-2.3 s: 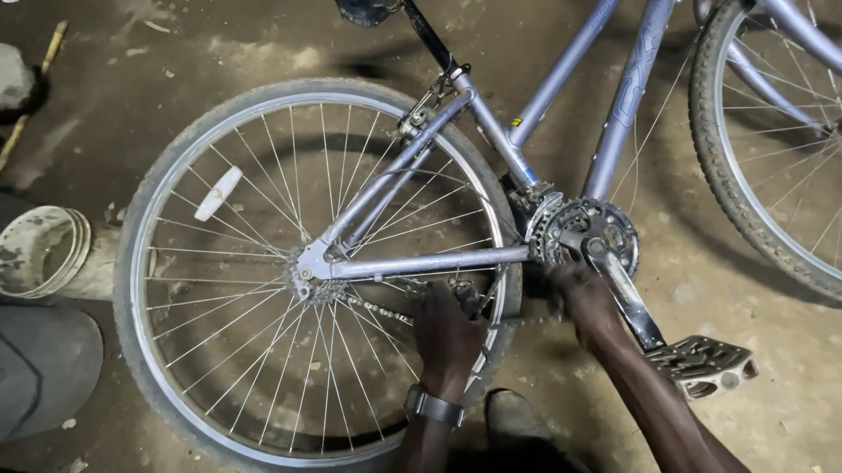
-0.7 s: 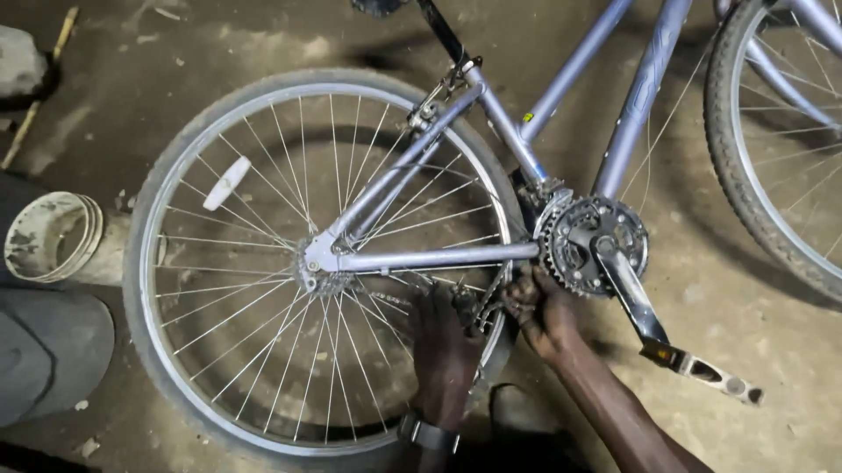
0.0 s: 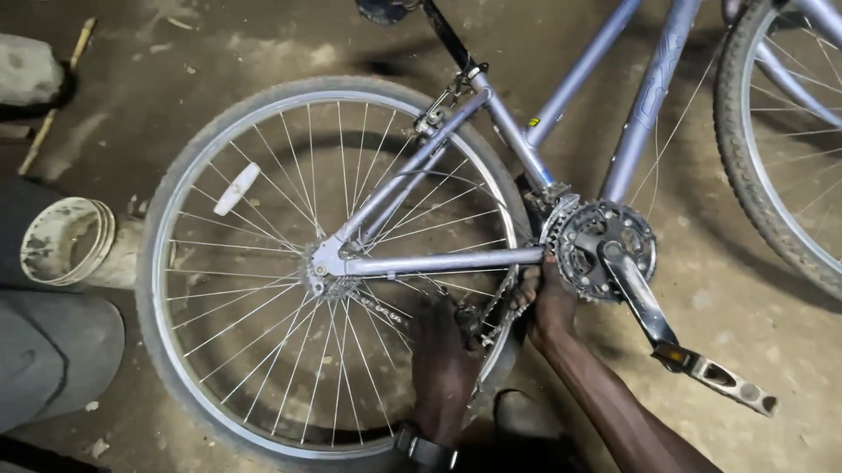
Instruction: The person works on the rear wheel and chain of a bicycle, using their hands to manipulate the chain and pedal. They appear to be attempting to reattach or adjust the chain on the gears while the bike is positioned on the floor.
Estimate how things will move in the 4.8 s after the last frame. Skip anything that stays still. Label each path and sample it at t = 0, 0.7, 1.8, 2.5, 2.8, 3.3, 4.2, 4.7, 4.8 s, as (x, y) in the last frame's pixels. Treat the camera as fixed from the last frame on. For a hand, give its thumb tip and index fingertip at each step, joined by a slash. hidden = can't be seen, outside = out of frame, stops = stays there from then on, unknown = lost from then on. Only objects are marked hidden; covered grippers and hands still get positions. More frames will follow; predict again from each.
black and silver rear derailleur: (466, 319) (445, 313) (440, 333) (451, 357) (422, 401) (389, 413) (401, 443) (442, 410) (449, 404)
metal bicycle chain: (504, 309) (498, 322) (496, 349) (476, 326) (476, 344) (465, 339) (534, 353) (537, 359) (535, 362)
left hand: (461, 335)/(448, 299) (453, 334)/(432, 296) (448, 337)/(432, 323) (490, 361)/(447, 334) (464, 409)/(424, 386) (414, 429)/(398, 416) (446, 458)/(426, 420) (521, 430)/(504, 410) (518, 430)/(507, 398)
right hand: (551, 254)/(530, 278) (558, 271)/(528, 272) (536, 268)/(534, 295) (536, 290)/(514, 301) (528, 306)/(512, 323) (528, 340)/(536, 333) (536, 413)/(534, 416) (554, 409)/(549, 407) (564, 419)/(557, 419)

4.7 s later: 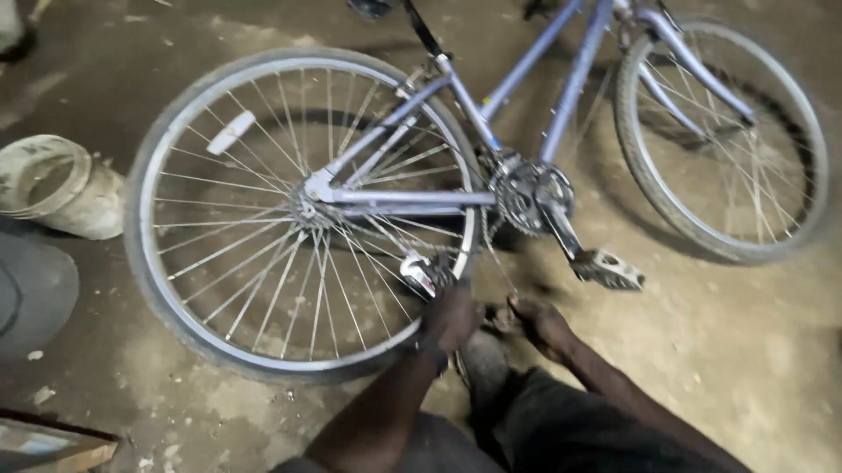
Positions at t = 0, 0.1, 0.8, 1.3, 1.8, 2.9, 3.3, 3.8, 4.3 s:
black and silver rear derailleur: (428, 276) (433, 273) (430, 296) (430, 296) (430, 296) (411, 304) (410, 302) (411, 302) (415, 294)
left hand: (483, 306)/(469, 300) (480, 309)/(472, 290) (497, 341)/(485, 331) (461, 349)/(468, 335) (440, 345)/(439, 348) (424, 329)/(402, 301) (424, 331)/(401, 302) (424, 329)/(403, 301) (433, 321)/(424, 300)
right hand: (506, 298)/(503, 301) (514, 292)/(509, 298) (499, 307)/(502, 312) (481, 308)/(488, 316) (481, 311)/(481, 315) (485, 307)/(483, 311) (482, 310)/(480, 314) (483, 308)/(479, 315) (509, 211)/(504, 215)

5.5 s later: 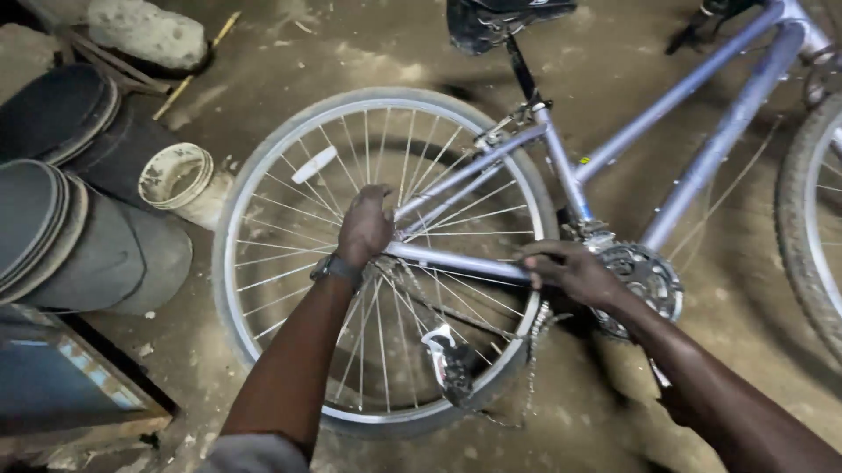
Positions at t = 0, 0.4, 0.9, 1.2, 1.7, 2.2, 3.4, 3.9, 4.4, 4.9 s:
black and silver rear derailleur: (449, 364) (449, 364) (449, 364) (449, 364) (444, 363) (455, 364) (497, 358) stops
metal bicycle chain: (533, 355) (533, 355) (533, 355) (533, 355) (533, 355) (533, 355) (536, 337) stops
thin black gear cable: (497, 191) (476, 200) (471, 202) (472, 201) (472, 201) (484, 206) (532, 266) stops
left hand: (393, 216)/(393, 195) (413, 210)/(416, 198) (392, 198)/(392, 192) (388, 201)/(390, 195) (395, 205)/(395, 200) (401, 212)/(404, 199) (477, 335)/(493, 341) (473, 332)/(492, 336) (473, 331)/(491, 331) (475, 330)/(490, 330)
right hand: (528, 265)/(520, 253) (526, 245)/(524, 233) (526, 251)/(526, 239) (524, 253)/(523, 238) (454, 391)/(464, 351) (445, 389)/(467, 344) (511, 358)/(497, 337) (512, 358)/(496, 335) (511, 359)/(495, 334) (510, 354)/(496, 343)

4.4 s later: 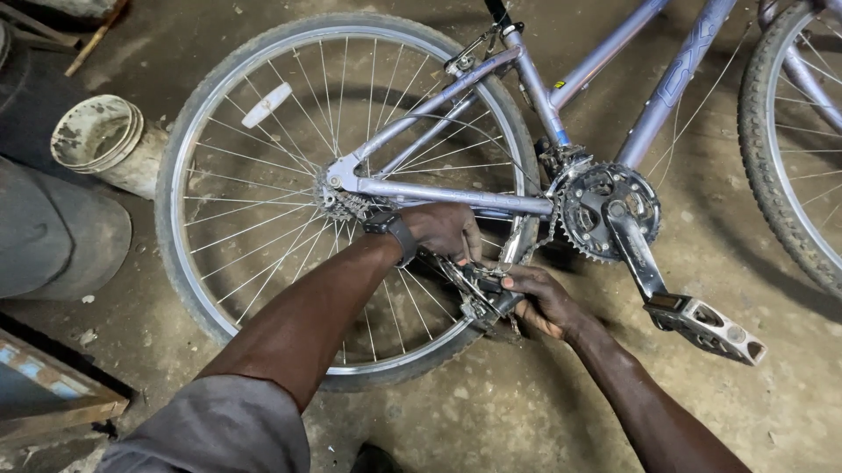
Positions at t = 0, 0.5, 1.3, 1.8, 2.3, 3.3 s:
black and silver rear derailleur: (484, 292) (484, 292) (485, 292) (479, 280) (465, 280) (467, 278)
metal bicycle chain: (526, 259) (526, 259) (528, 259) (525, 319) (523, 316) (526, 308)
left hand: (460, 261)/(478, 259) (462, 259)/(477, 258) (462, 259)/(478, 258) (462, 259)/(477, 256) (457, 273)/(461, 263) (471, 259)/(476, 254)
right hand: (502, 282)/(482, 263) (502, 276)/(485, 269) (505, 278)/(487, 264) (499, 294)/(496, 248) (503, 301)/(494, 255) (491, 272)/(497, 269)

